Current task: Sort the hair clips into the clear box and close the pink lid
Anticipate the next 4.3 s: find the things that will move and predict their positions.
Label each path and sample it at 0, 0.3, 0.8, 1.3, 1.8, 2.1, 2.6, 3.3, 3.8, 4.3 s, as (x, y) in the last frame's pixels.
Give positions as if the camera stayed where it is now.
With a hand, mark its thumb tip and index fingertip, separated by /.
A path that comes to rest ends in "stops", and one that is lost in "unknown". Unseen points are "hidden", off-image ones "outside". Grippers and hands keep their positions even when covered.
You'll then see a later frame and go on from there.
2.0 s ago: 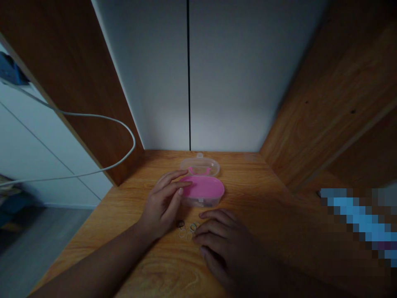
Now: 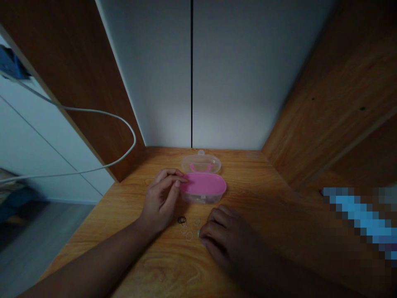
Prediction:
pale green hair elastics: (199, 234) (196, 234) (197, 233) (198, 232) (199, 231) (199, 234) (201, 238) (208, 225) (208, 219) (206, 216)
left hand: (179, 181)/(188, 184) (179, 181)/(188, 184) (179, 182)/(188, 184) (179, 182)/(188, 185) (180, 182)/(189, 185) (179, 182)/(188, 185) (179, 181)/(188, 185) (208, 230)/(209, 221) (206, 223)/(207, 217) (205, 219)/(205, 215)
right hand: (204, 239)/(202, 243) (207, 234)/(206, 238) (201, 248)/(195, 244) (206, 237)/(195, 238) (206, 236)/(198, 234) (203, 239)/(197, 231) (202, 239)/(201, 238) (213, 224)/(215, 224) (216, 222)/(211, 217) (214, 222)/(201, 214)

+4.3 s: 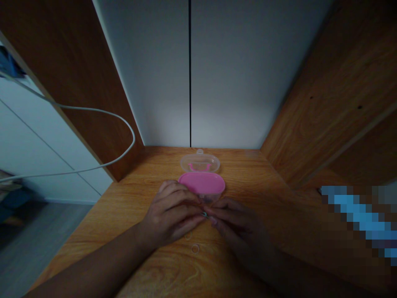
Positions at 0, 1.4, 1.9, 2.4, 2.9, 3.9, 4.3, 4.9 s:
pale green hair elastics: (205, 214) (205, 214) (209, 216) (208, 223) (210, 219) (208, 216) (207, 214) (183, 180)
left hand: (203, 218)/(204, 213) (203, 218)/(204, 212) (205, 219)/(206, 214) (205, 225)/(209, 221) (205, 223)/(210, 218) (206, 219)/(208, 215) (203, 216)/(207, 213) (183, 181)/(182, 181)
right hand: (212, 220)/(200, 212) (211, 219)/(205, 213) (211, 218)/(205, 214) (210, 220)/(207, 224) (213, 219)/(208, 221) (212, 218)/(209, 223) (212, 216)/(208, 219) (215, 203)/(210, 195)

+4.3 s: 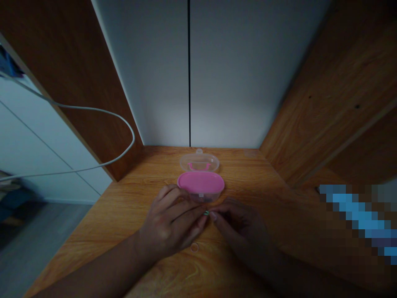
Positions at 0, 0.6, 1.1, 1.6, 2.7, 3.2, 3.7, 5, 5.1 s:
pale green hair elastics: (207, 214) (183, 180) (187, 180) (189, 177) stops
black hair elastics: hidden (180, 218) (180, 218) hidden hidden (198, 227) stops
left hand: (203, 215)/(207, 212) (183, 181)/(181, 180) (186, 182)/(183, 177) (199, 198)/(190, 175) (195, 193)/(188, 174) (195, 193)/(187, 174) (196, 194)/(186, 174) (184, 181)/(184, 175) (184, 181)/(184, 174)
right hand: (212, 215)/(208, 219) (215, 202)/(209, 194) (214, 204)/(210, 197) (218, 198)/(214, 193) (191, 288)/(178, 227) (204, 227)/(197, 230) (207, 226)/(200, 228) (207, 229)/(199, 224) (206, 230)/(195, 219)

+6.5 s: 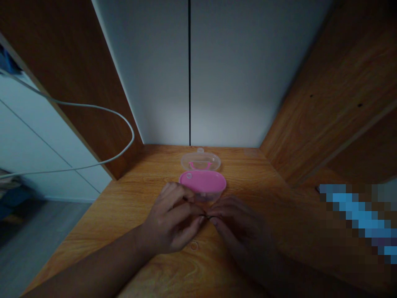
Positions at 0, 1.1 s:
black hair elastics: (207, 217) (204, 201)
left hand: (197, 214)/(201, 213) (197, 205)/(206, 198)
right hand: (214, 217)/(208, 218) (214, 209)/(202, 202)

